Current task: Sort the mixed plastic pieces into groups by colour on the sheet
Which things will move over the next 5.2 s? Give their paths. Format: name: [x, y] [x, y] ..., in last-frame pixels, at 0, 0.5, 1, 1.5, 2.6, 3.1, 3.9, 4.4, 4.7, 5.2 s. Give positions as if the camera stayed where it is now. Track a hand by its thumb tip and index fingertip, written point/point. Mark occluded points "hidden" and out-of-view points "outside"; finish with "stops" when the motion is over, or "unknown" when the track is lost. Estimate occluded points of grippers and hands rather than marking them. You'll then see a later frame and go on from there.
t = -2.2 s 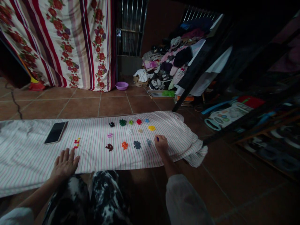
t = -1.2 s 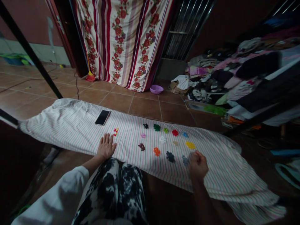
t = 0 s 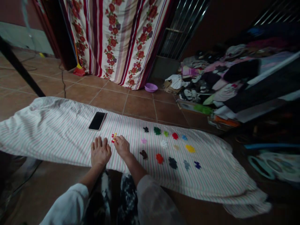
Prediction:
yellow plastic piece: hidden [116, 139] [138, 138] [188, 146] hidden hidden hidden hidden hidden hidden
right hand: [115, 141]/[113, 140] [116, 142]/[115, 139] [136, 139]/[134, 139] [186, 146]/[185, 144] unknown

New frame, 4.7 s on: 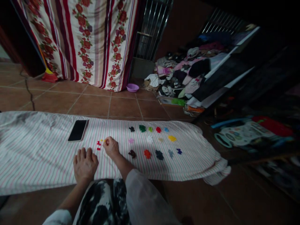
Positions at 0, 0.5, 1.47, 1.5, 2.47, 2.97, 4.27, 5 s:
yellow plastic piece: [105, 142] [108, 144] [173, 137] [173, 138] hidden hidden hidden hidden
red plastic piece: hidden hidden hidden hidden hidden hidden [103, 145] [118, 156]
right hand: [105, 142]/[104, 142] [107, 146]/[105, 142] [172, 137]/[169, 135] [173, 137]/[171, 135] unknown

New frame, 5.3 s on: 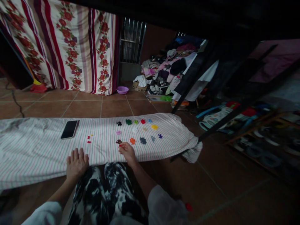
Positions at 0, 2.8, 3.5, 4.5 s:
red plastic piece: [120, 145] [139, 120] hidden hidden
left hand: [85, 156]/[80, 150] [94, 159]/[83, 153] [96, 158]/[83, 150] [97, 157]/[84, 149]
right hand: [118, 147]/[120, 146] [138, 120]/[137, 119] [95, 139]/[91, 139] [92, 140]/[90, 140]

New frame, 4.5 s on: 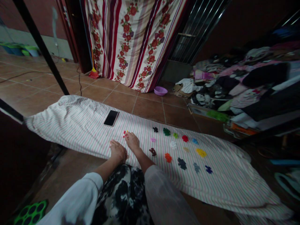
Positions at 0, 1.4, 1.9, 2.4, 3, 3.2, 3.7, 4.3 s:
red plastic piece: [126, 136] [157, 148] [176, 145] [192, 142] [189, 139] [189, 139] hidden hidden
left hand: [127, 156]/[118, 142] [127, 158]/[124, 157] unknown
right hand: [126, 137]/[125, 135] [156, 150]/[155, 149] unknown

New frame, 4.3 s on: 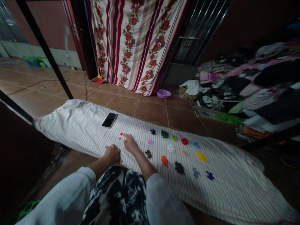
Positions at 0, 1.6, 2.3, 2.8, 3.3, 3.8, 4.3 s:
small yellow plastic piece: hidden [125, 141] [126, 151] [132, 151] [161, 150] [167, 151] hidden
right hand: [125, 141]/[122, 135] [126, 144]/[124, 143] [127, 151]/[125, 151] [131, 152]/[130, 152] [160, 151]/[161, 149] [164, 152]/[165, 149] unknown

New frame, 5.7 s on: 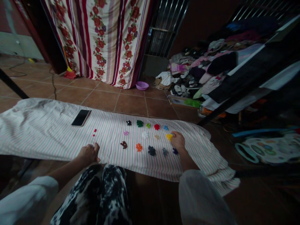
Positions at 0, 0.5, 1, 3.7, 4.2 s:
small red plastic piece: [94, 136] [94, 136] [94, 136] [123, 138] [135, 139]
right hand: [174, 136]/[170, 132] [142, 130]/[138, 127] [100, 138]/[95, 136] [121, 140]/[122, 137] [134, 140]/[135, 138]

